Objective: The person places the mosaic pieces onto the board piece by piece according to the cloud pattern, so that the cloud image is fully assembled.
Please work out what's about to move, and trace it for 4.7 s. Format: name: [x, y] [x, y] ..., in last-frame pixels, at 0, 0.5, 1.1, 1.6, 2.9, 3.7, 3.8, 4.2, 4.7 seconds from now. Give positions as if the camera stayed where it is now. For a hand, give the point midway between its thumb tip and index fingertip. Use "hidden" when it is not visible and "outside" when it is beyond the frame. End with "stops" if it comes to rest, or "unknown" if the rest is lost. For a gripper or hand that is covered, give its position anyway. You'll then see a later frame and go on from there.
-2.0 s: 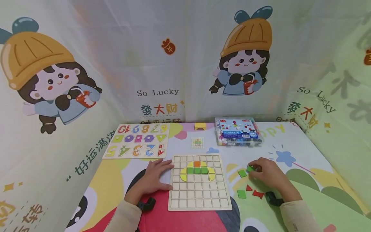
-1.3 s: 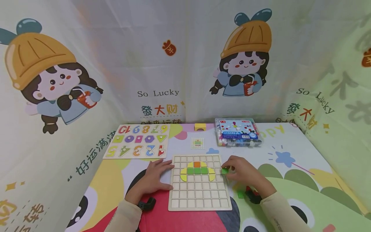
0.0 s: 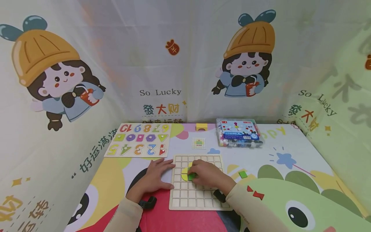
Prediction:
green square tile: [243, 174] [243, 174] [243, 174] [243, 174] [243, 174] [246, 174] [246, 174] [240, 173] [214, 173]
right hand: [190, 181] [190, 181] [198, 177] [230, 174] [243, 178] [246, 177] [246, 176] [241, 176] [214, 176]

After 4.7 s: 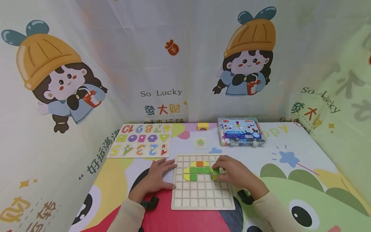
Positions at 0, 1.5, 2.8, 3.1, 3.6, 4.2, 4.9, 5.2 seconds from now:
green square tile: [215, 172] [200, 177] stops
green square tile: [245, 193] [245, 193] [245, 193] [245, 193] [244, 193] [244, 187] [245, 181] [239, 177]
right hand: [215, 175] [200, 180] [234, 180] [238, 187] [242, 196] [244, 191] [245, 184] [237, 181]

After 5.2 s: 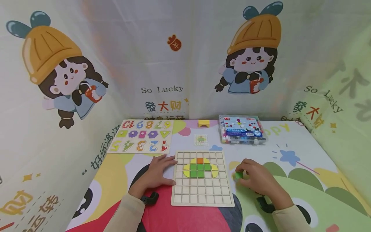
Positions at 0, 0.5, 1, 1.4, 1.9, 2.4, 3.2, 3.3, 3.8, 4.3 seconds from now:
green square tile: [239, 175] [217, 173] [210, 173] stops
right hand: [237, 179] [217, 176] [208, 177] [208, 177] [207, 178] [206, 177] [243, 177] [249, 180] [250, 187] [250, 187]

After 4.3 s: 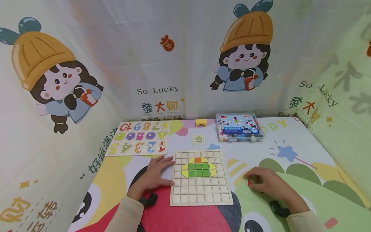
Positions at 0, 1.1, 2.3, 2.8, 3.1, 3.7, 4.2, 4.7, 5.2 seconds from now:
red triangle tile: [250, 184] [249, 183] [216, 170] [192, 177] [191, 181] stops
right hand: [247, 184] [248, 185] [215, 175] [191, 184] [190, 187] [190, 188] [202, 182] [248, 186] [262, 194]

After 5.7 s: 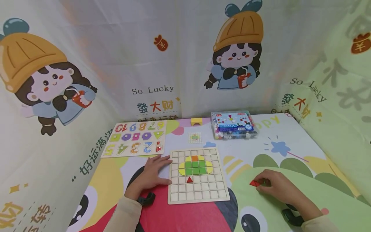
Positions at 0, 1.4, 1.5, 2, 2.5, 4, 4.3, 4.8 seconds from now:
red triangle tile: [257, 184] [211, 174] [206, 176] [197, 178] stops
right hand: [256, 188] [211, 180] [205, 181] [195, 183] [195, 184] [197, 183] [219, 173] [256, 182]

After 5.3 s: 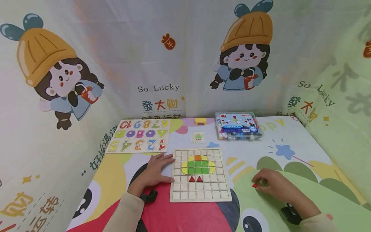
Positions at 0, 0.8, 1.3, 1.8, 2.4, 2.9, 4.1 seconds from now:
red triangle tile: [255, 185] [255, 185] [244, 173] [217, 173] [206, 178] stops
right hand: [256, 189] [255, 189] [246, 178] [217, 178] [206, 184] stops

